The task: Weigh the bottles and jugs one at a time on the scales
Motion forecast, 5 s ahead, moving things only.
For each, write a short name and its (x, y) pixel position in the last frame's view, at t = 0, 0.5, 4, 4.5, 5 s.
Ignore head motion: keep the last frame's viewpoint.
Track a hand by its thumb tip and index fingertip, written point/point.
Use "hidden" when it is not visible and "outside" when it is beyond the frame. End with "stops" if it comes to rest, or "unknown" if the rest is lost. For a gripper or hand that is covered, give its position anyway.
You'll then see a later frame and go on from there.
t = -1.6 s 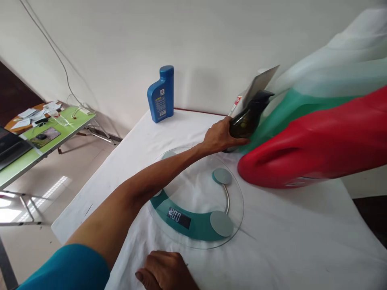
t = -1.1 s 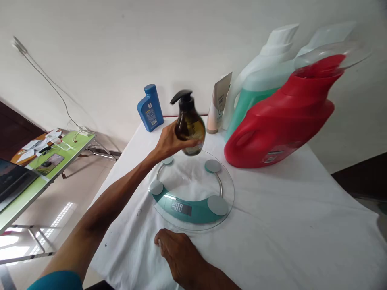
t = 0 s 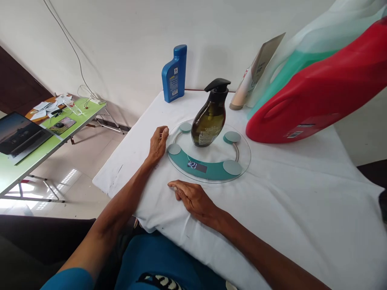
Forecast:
dark olive pump bottle: (209, 118) (209, 118) (199, 75) stops
beige squeeze tube: (256, 72) (256, 72) (256, 72) (258, 70) (228, 73)
left hand: (166, 129)/(170, 131) (165, 127)/(170, 134) (206, 85)/(192, 80) (260, 90)/(250, 83) (234, 90)/(227, 89)
right hand: (177, 189)/(167, 191) (171, 202)/(165, 205) unknown

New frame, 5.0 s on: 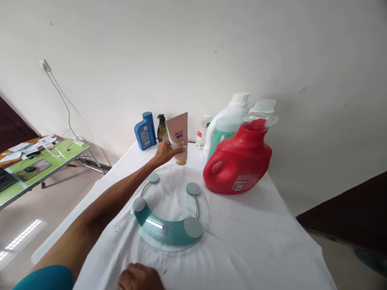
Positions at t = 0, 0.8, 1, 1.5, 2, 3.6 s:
beige squeeze tube: (178, 137) (174, 170) stops
left hand: (184, 150)/(181, 148) (156, 191)/(157, 175) (131, 175)/(136, 178) (135, 180)/(139, 183) stops
right hand: outside (119, 283)/outside (120, 283)/outside (122, 285)/outside (123, 279)/outside (121, 278)/outside

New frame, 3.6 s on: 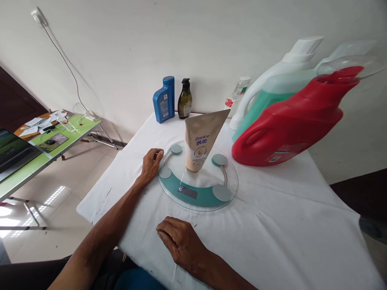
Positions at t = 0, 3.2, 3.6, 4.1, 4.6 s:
small clear bottle with white cap: (236, 97) (213, 101) (198, 143) (200, 145) (200, 145)
left hand: (162, 151)/(164, 153) (221, 108)/(215, 98) (207, 151)/(200, 138) (167, 142)/(171, 140) (159, 146)/(165, 145)

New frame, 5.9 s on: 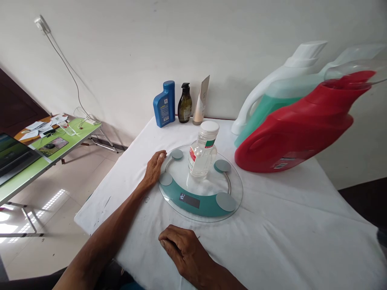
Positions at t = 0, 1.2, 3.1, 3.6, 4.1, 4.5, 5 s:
red detergent jug: (296, 131) (296, 131) (296, 131) (292, 138) (308, 116) (207, 143) (201, 141)
left hand: (162, 152)/(167, 154) (166, 155)/(168, 154) (203, 119)/(190, 106) (309, 134)/(283, 135) (323, 119)/(277, 123) (207, 143)/(189, 147) unknown

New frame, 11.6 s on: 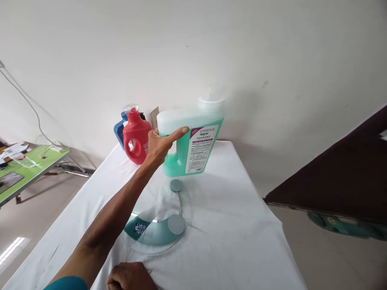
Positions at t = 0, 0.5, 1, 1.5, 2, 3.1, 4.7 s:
translucent jug of green liquid: (189, 139) (143, 168) (147, 165) stops
left hand: (188, 127)/(175, 137) (123, 167)/(118, 175) (99, 164)/(118, 170) (113, 176)/(124, 181) (115, 176)/(125, 180) (118, 177)/(127, 181) (103, 177)/(119, 176)
right hand: outside (111, 285)/outside stops

